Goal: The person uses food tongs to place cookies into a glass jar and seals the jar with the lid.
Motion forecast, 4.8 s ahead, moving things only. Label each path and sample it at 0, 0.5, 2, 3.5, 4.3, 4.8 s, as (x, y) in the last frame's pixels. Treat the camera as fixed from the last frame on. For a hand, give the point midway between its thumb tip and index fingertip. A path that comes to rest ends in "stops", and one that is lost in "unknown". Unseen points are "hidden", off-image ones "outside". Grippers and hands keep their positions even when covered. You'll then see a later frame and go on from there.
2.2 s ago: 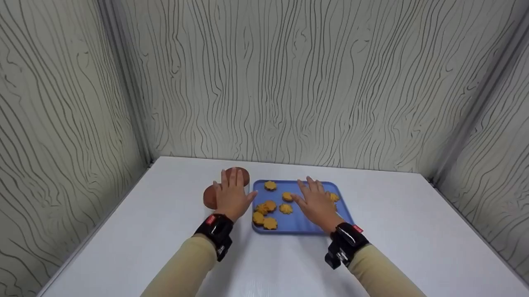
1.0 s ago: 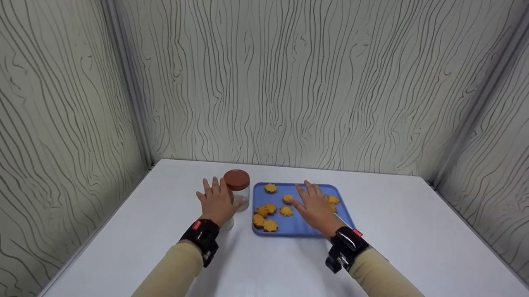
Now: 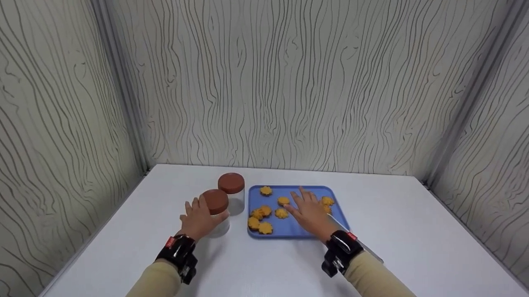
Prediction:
clear glass jar: (217, 219) (216, 219) (223, 222) (229, 220) stops
brown jar lid: (214, 200) (213, 201) (221, 204) (228, 202) stops
left hand: (221, 212) (214, 215) (230, 218) (237, 218) stops
right hand: (295, 206) (295, 209) (276, 211) (234, 209) (227, 207) (227, 210)

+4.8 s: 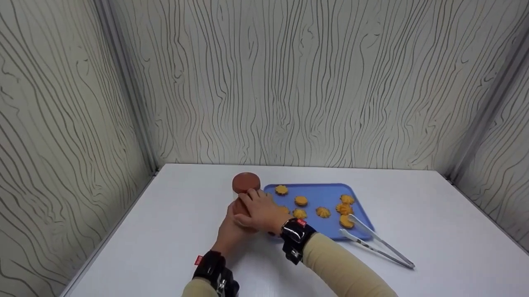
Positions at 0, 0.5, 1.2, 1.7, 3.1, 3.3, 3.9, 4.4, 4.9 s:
right hand: (244, 213) (243, 214) (240, 219) (241, 222) (241, 225) (243, 227) (240, 216) (242, 219) (245, 223)

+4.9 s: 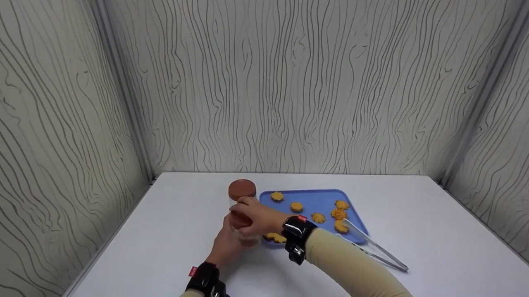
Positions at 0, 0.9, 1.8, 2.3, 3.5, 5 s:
brown jar lid: (243, 216) (271, 206) (292, 204) (303, 203) (326, 202) (346, 205)
right hand: (241, 228) (269, 216) (291, 213) (302, 212) (325, 210) (345, 212)

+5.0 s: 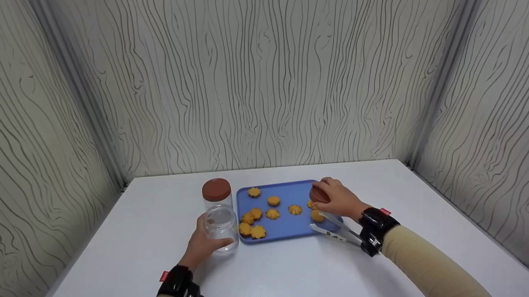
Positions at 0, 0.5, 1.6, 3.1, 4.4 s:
brown jar lid: (320, 195) (329, 193) (342, 195) (352, 209) (355, 217)
right hand: (320, 201) (329, 199) (342, 201) (351, 216) (353, 221)

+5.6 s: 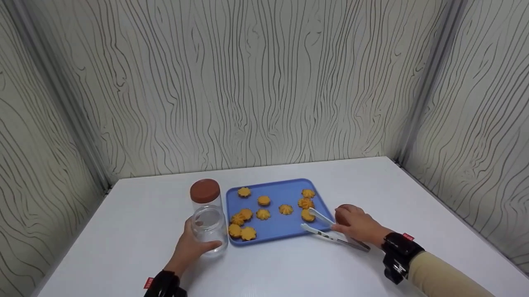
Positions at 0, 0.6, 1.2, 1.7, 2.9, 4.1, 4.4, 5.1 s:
white food tongs: (334, 232) (334, 231) (333, 231) (334, 231) (331, 226) (328, 221) (327, 220) (321, 217)
flower-shaped golden cookie: (308, 215) (308, 215) (308, 215) (308, 215) (308, 215) (303, 206) (302, 206) (296, 203)
right hand: (339, 226) (335, 234) (336, 236) (337, 237) (332, 236) (330, 227) (329, 226) (324, 223)

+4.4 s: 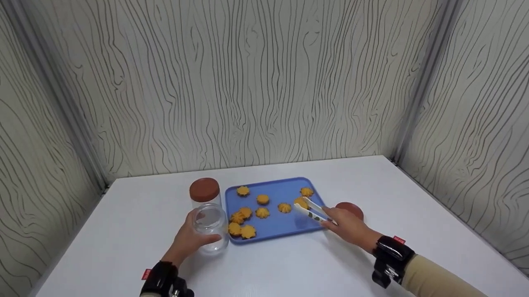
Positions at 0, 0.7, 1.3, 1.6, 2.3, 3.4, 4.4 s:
white food tongs: (326, 218) (320, 215) (313, 212) (308, 210) (302, 208) (286, 204) (266, 208)
flower-shaped golden cookie: (301, 204) (295, 201) (288, 199) (283, 195) (276, 194) (260, 192) (239, 199)
right hand: (328, 223) (323, 220) (316, 218) (312, 215) (305, 214) (290, 210) (271, 216)

